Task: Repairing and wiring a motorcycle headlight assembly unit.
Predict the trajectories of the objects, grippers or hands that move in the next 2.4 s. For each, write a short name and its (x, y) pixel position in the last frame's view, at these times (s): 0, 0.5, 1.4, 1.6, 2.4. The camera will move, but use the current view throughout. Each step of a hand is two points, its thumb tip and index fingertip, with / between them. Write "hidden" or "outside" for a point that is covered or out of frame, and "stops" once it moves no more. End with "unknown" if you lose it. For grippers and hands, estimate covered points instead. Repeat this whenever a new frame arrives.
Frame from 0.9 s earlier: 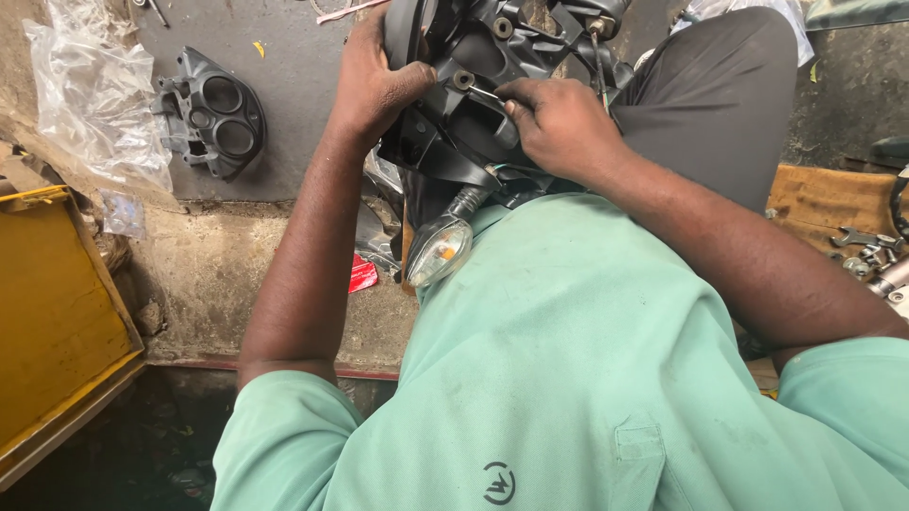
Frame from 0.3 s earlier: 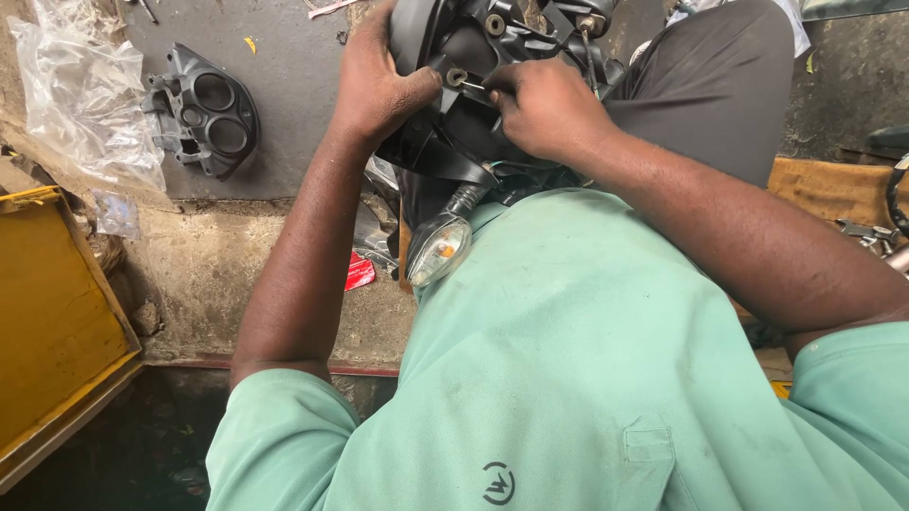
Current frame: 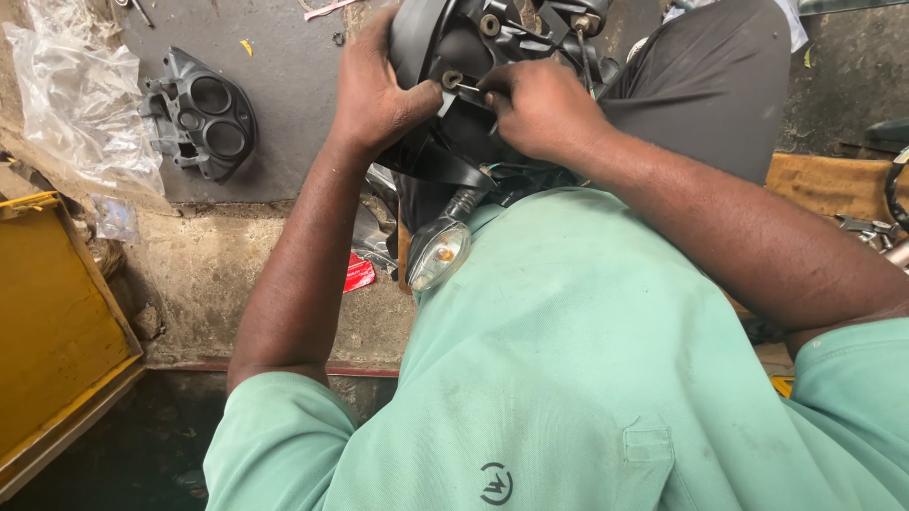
black headlight housing with turn signal: (477, 97) (480, 86) (507, 42) (559, 19) (506, 1)
small metal wrench: (474, 89) (475, 89) (765, 103) hidden hidden
left hand: (433, 88)/(420, 7) (432, 79)/(420, 6) (355, 52)/outside (392, 51)/outside (398, 72)/(418, 86)
right hand: (492, 99)/(487, 89) (483, 95)/(482, 83) (787, 32)/(779, 26) (653, 35)/(639, 34) (519, 59)/(515, 56)

